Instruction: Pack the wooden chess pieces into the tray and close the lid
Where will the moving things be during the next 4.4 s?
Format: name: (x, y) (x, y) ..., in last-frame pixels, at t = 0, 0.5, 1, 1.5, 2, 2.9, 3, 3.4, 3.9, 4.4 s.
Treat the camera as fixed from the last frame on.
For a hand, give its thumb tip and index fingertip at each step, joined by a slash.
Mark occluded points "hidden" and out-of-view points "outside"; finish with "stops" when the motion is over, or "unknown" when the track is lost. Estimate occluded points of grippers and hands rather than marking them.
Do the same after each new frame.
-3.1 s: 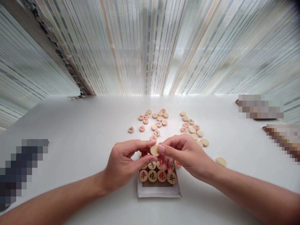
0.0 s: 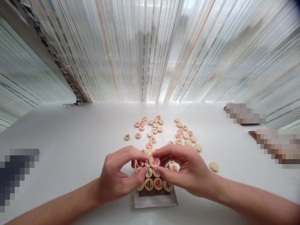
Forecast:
round wooden chess piece with red 兵: (155, 161) (154, 163) (149, 189) (144, 202) (144, 200) (141, 198) stops
left hand: (146, 165)/(151, 162) (150, 164)/(146, 163) (139, 148)/(140, 150) (139, 150)/(141, 153) (140, 150)/(142, 154) (141, 151)/(143, 154) (141, 151)/(143, 154) (139, 148)/(141, 151) (137, 144)/(139, 143) (138, 144)/(139, 141)
right hand: (153, 172)/(150, 160) (154, 170)/(151, 163) (153, 192)/(152, 190) (148, 204)/(147, 203) (147, 202)/(148, 201) (147, 216)/(146, 208) (147, 217)/(145, 209) (153, 197)/(149, 193) (157, 142)/(151, 141) (153, 145)/(150, 145)

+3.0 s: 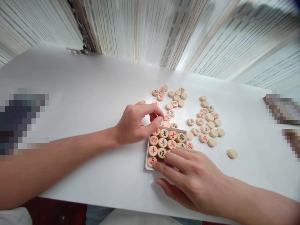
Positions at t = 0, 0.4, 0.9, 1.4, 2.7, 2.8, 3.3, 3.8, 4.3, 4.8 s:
round wooden chess piece with red 兵: (167, 117) (167, 117) (167, 117) (169, 115) (176, 118) (176, 119) (175, 121) stops
left hand: (160, 117)/(161, 122) (158, 114)/(160, 118) (155, 110)/(157, 110) (156, 110)/(157, 107) (175, 120)/(177, 116) (174, 119)/(177, 117) (170, 122)/(175, 121) (172, 124)/(176, 123) (172, 125)/(177, 113) (175, 129)/(178, 117)
right hand: (159, 177)/(155, 170) (171, 164)/(165, 160) (176, 114)/(169, 111) (170, 117)/(166, 116) (180, 118)/(178, 120) (180, 119)/(178, 121) (176, 125)/(176, 124) (175, 131)/(174, 126) (180, 118)/(173, 115) (180, 132)/(172, 119)

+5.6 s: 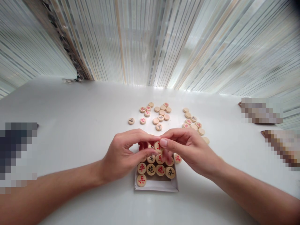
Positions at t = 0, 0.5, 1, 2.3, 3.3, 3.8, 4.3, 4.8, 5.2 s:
round wooden chess piece with red 兵: (159, 147) (160, 147) (163, 148) (159, 147) (158, 143) (158, 147) (162, 153) stops
left hand: (157, 153)/(163, 141) (156, 153)/(164, 141) (157, 157)/(167, 145) (155, 151)/(158, 146) (158, 146)/(159, 142) (160, 157)/(164, 139) (159, 160)/(168, 148) stops
right hand: (158, 146)/(155, 148) (156, 168)/(158, 148) (156, 164)/(163, 154) (161, 150)/(153, 147) (159, 150)/(154, 141) (159, 150)/(160, 155) (154, 166)/(162, 156) (157, 156)/(162, 156) (155, 164)/(162, 156)

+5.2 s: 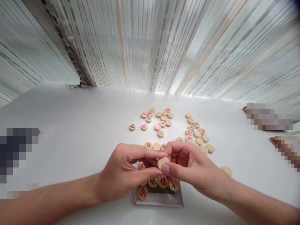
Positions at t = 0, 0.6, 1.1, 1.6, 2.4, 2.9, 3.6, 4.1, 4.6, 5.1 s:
round wooden chess piece with red 兵: (163, 164) (162, 163) (162, 162) (161, 157) (161, 159) (152, 190) (143, 196) (142, 196) (143, 193) (143, 193)
left hand: (162, 174)/(171, 158) (163, 174)/(171, 157) (163, 172)/(169, 156) (159, 161)/(162, 157) (156, 164)/(165, 165) (143, 145)/(149, 147) (146, 150)/(151, 155) (145, 150)/(150, 154) (138, 125)/(141, 133) (143, 109)/(140, 119)
right hand: (158, 178)/(165, 168) (163, 163)/(164, 168) (160, 179)/(162, 166) (159, 169)/(158, 159) (159, 176)/(157, 156) (157, 196)/(150, 190) (147, 201)/(140, 201) (149, 200)/(139, 205) (178, 131)/(176, 134) (192, 114)/(188, 118)

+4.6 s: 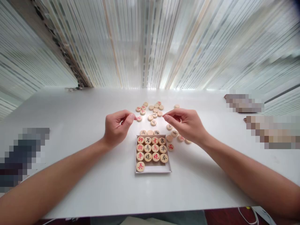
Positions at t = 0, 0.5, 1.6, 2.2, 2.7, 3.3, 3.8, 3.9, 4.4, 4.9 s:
round wooden chess piece with black 卒: (174, 133) (174, 133) (174, 133) (174, 133) (164, 124) (156, 125) (159, 125) stops
left hand: (132, 116)/(135, 122) (136, 104)/(134, 112) (142, 116)/(138, 124) (143, 117)/(137, 124) (144, 115)/(139, 124) (154, 125)/(154, 128) (158, 125)/(160, 127) (158, 125)/(161, 127) (160, 128)/(162, 128) (160, 127)/(165, 123)
right hand: (164, 117)/(164, 121) (175, 104)/(173, 108) (185, 130)/(181, 131) (176, 134)/(178, 136) (161, 128)/(164, 126) (154, 128)/(153, 124) (160, 128)/(159, 123) (160, 129)/(159, 122) (160, 128)/(159, 127) (162, 124)/(159, 124)

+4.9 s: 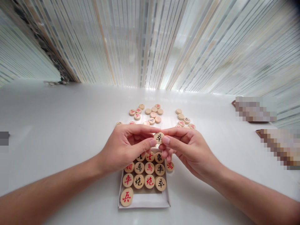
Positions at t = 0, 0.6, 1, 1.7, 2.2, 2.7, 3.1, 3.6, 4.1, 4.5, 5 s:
round wooden chess piece with black 卒: (159, 138) (161, 140) (163, 145) (164, 145) (166, 145) (163, 144) (161, 142) (160, 138) (160, 140) stops
left hand: (157, 142)/(165, 137) (158, 146)/(167, 137) (160, 153)/(172, 146) (156, 148)/(170, 139) (159, 153)/(179, 142) (163, 150)/(175, 138) (162, 146)/(171, 136) (156, 143)/(166, 138) (157, 147)/(163, 138) (157, 144)/(164, 135) (158, 144)/(164, 137)
right hand: (161, 140)/(157, 137) (157, 155)/(160, 140) (155, 153)/(164, 152) (156, 163)/(159, 145) (157, 156)/(161, 152) (160, 149)/(154, 144) (167, 141)/(155, 139) (164, 144)/(158, 137) (162, 143)/(160, 134) (161, 146)/(158, 133) (162, 141)/(162, 149)

